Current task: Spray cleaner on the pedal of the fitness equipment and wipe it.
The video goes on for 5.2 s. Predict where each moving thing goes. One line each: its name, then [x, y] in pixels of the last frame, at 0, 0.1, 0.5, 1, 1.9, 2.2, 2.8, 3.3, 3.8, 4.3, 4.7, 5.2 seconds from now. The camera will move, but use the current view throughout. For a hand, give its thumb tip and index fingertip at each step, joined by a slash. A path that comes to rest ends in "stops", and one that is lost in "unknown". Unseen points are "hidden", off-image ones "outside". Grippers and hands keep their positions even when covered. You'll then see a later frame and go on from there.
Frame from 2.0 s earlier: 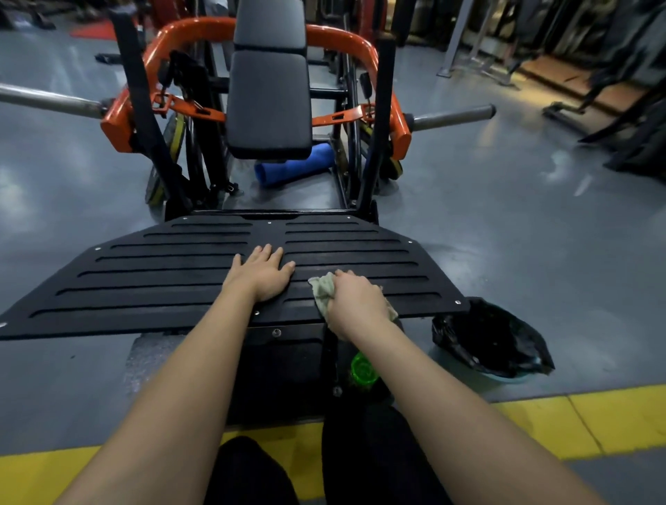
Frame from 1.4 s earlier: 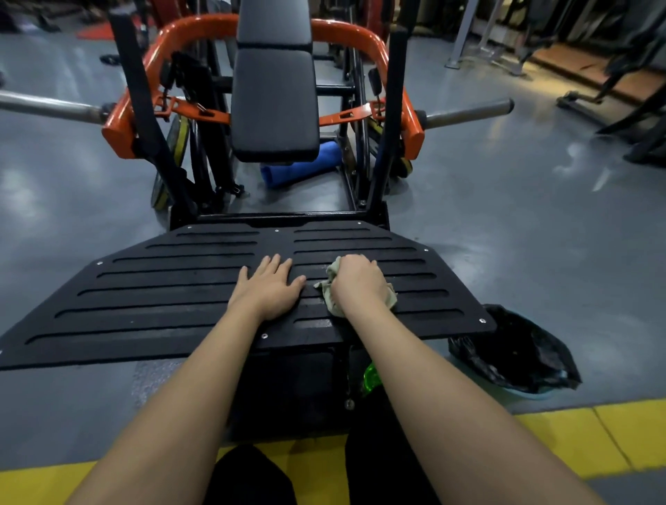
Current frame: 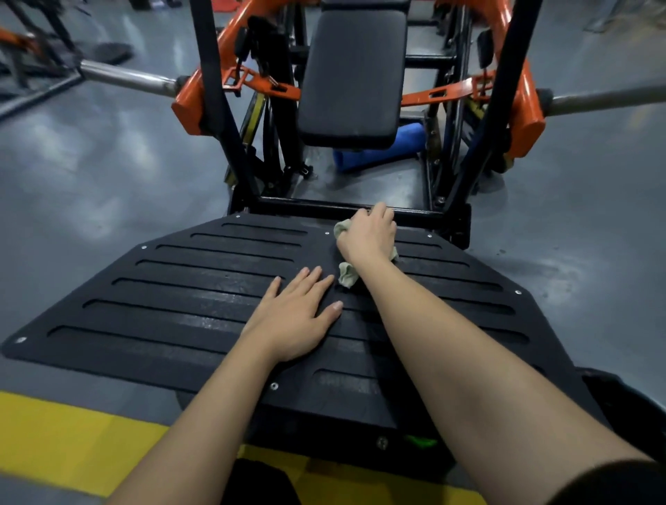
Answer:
pale green cloth: [349, 255] [351, 261] [357, 277] [349, 287] [346, 236] [343, 246] [353, 306] [317, 364] [321, 279] [336, 230] [371, 233] [355, 268]
left hand: [338, 301]/[330, 271] [338, 302]/[331, 272] [328, 293]/[329, 272] [311, 289]/[311, 259] [309, 283]/[307, 259] [310, 283]/[307, 262] [305, 287]/[306, 267] [306, 286]/[309, 272] [293, 282]/[296, 258] [305, 280]/[300, 257] [309, 283]/[299, 256] [309, 286]/[300, 260]
right hand: [346, 229]/[362, 219] [345, 231]/[363, 228] [353, 265]/[380, 260] [344, 278]/[375, 272] [337, 214]/[353, 212] [338, 224]/[353, 222] [350, 302]/[372, 302] [301, 367]/[334, 370] [316, 253]/[335, 256] [333, 215]/[350, 208] [367, 223]/[385, 220] [357, 260]/[376, 257]

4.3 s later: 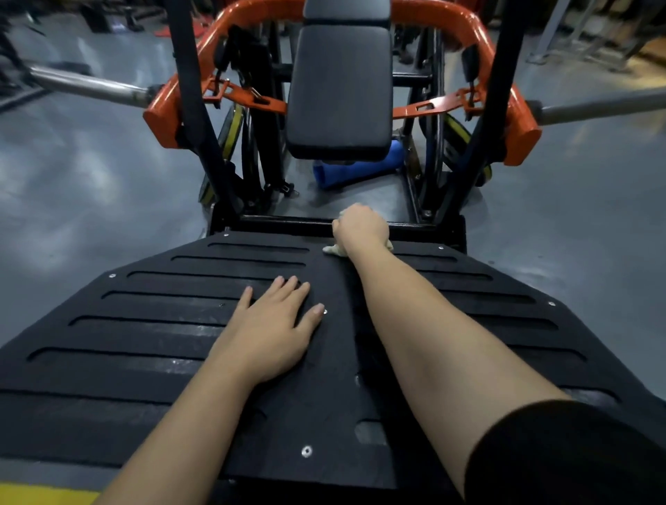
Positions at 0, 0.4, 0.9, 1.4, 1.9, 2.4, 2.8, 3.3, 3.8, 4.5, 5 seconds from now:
pale green cloth: [337, 246] [378, 248] [373, 287] [318, 391] [294, 332] [300, 263] [306, 246] [310, 273] [260, 368] [246, 328] [265, 278]
left hand: [321, 305]/[309, 277] [327, 308]/[308, 276] [327, 311]/[309, 282] [291, 306]/[288, 272] [260, 300]/[246, 282] [258, 297]/[248, 281] [249, 293]/[247, 277] [250, 296]/[246, 282] [224, 300]/[241, 288] [207, 299]/[203, 281] [209, 296]/[204, 281]
right hand: [334, 230]/[350, 222] [373, 236]/[392, 233] [377, 277]/[395, 273] [313, 382]/[346, 379] [290, 298]/[312, 302] [313, 233]/[322, 240] [310, 222]/[321, 230] [303, 254]/[322, 255] [245, 345]/[280, 338] [242, 277]/[260, 290] [271, 230]/[280, 241]

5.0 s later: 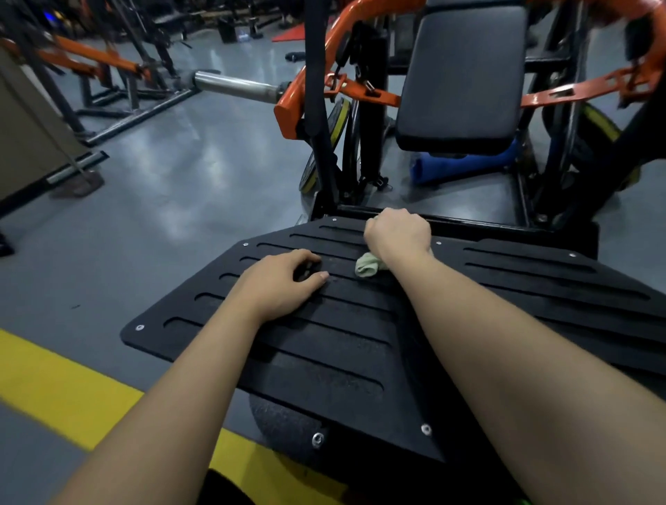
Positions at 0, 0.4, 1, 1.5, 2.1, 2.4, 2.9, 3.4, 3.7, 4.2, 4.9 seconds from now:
pale green cloth: [369, 263] [375, 244] [377, 253] [304, 341] [307, 317] [330, 275] [343, 235] [348, 231] [342, 229] [235, 290] [283, 263]
left hand: [327, 271]/[321, 257] [321, 266]/[320, 257] [315, 266]/[320, 259] [307, 268]/[316, 258] [282, 264]/[275, 252] [282, 263]/[275, 249] [285, 263]/[278, 248] [291, 263]/[279, 248] [287, 261]/[274, 250] [201, 270]/[169, 289] [180, 275]/[165, 293]
right hand: [382, 218]/[387, 230] [387, 202]/[391, 213] [377, 239]/[392, 247] [285, 352]/[321, 332] [297, 280]/[320, 271] [334, 237]/[348, 245] [359, 205]/[366, 212] [359, 201]/[370, 208] [338, 226]/[358, 228] [222, 297]/[253, 286] [280, 250]/[301, 235]

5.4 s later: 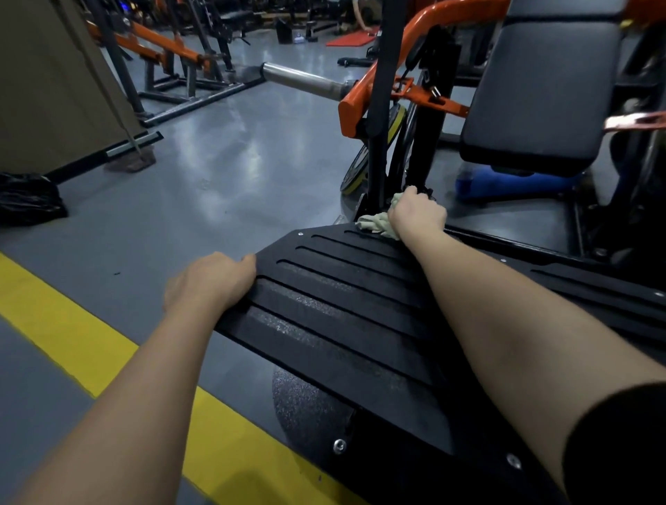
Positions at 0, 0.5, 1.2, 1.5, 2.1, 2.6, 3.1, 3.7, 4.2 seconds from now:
pale green cloth: [381, 222] [405, 228] [412, 275] [334, 291] [298, 259] [367, 216] [325, 221] [248, 291] [249, 270]
left hand: [241, 255]/[219, 274] [244, 252]/[225, 273] [240, 256]/[225, 268] [238, 259]/[226, 271] [249, 256]/[227, 274] [244, 255]/[226, 278] [241, 254]/[227, 272] [202, 218]/[232, 252] [192, 208]/[224, 250]
right hand: [403, 202]/[413, 200] [419, 211]/[436, 213] [432, 260]/[444, 267] [333, 288]/[364, 294] [294, 257]/[318, 244] [370, 208]/[392, 202] [327, 220]/[320, 214] [238, 299]/[232, 285] [255, 260]/[234, 247]

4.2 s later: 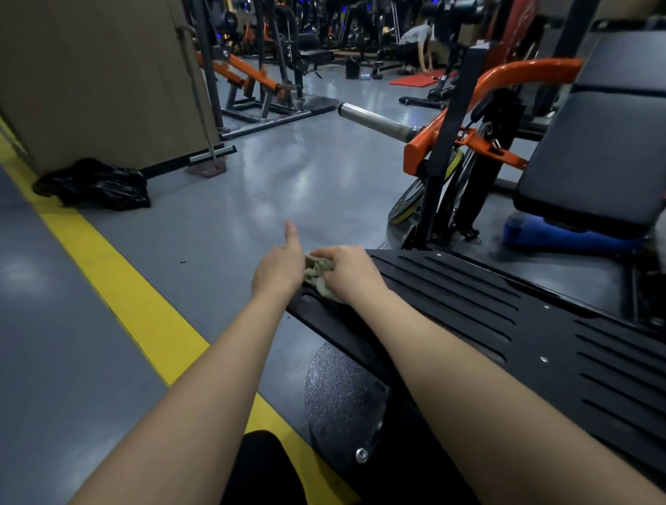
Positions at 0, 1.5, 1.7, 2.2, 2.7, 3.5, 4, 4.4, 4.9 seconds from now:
pale green cloth: [319, 276] [381, 302] [493, 362] outside [559, 414] [566, 370] outside [565, 356] [615, 353]
left hand: [289, 220]/[299, 256] [332, 251]/[320, 252] [403, 280]/[389, 268] [542, 400]/[513, 362] [501, 375]/[514, 363] [503, 376]/[515, 359] [504, 375]/[514, 360] [493, 371]/[503, 351] [496, 363]/[499, 346]
right hand: [326, 268]/[310, 255] [387, 315]/[376, 299] [496, 372]/[486, 342] outside [564, 434]/[553, 413] [565, 387]/[573, 369] outside [560, 367]/[562, 367] [616, 366]/[622, 358]

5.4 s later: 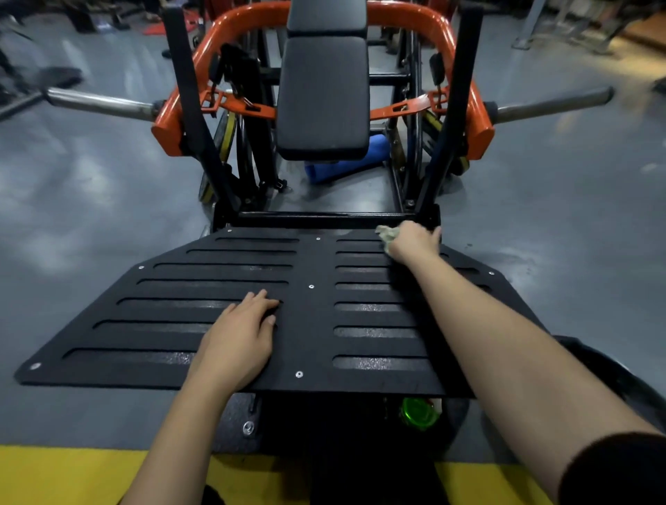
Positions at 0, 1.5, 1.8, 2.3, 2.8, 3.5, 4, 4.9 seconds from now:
pale green cloth: [389, 238] [277, 263] [241, 310] [169, 325] [72, 320] [99, 285] [225, 272] [234, 225]
left hand: [269, 313]/[276, 296] [221, 306]/[239, 283] [131, 297]/[145, 288] [54, 284]/[72, 319] [5, 299]/[55, 324] [69, 315]/[60, 344] [71, 311]/[61, 320] [94, 302]/[89, 313]
right hand: [389, 238]/[400, 236] [282, 270]/[278, 259] [248, 335]/[237, 305] [182, 350]/[164, 313] [84, 344]/[67, 313] [100, 288]/[107, 277] [224, 273]/[232, 267] [241, 225]/[247, 223]

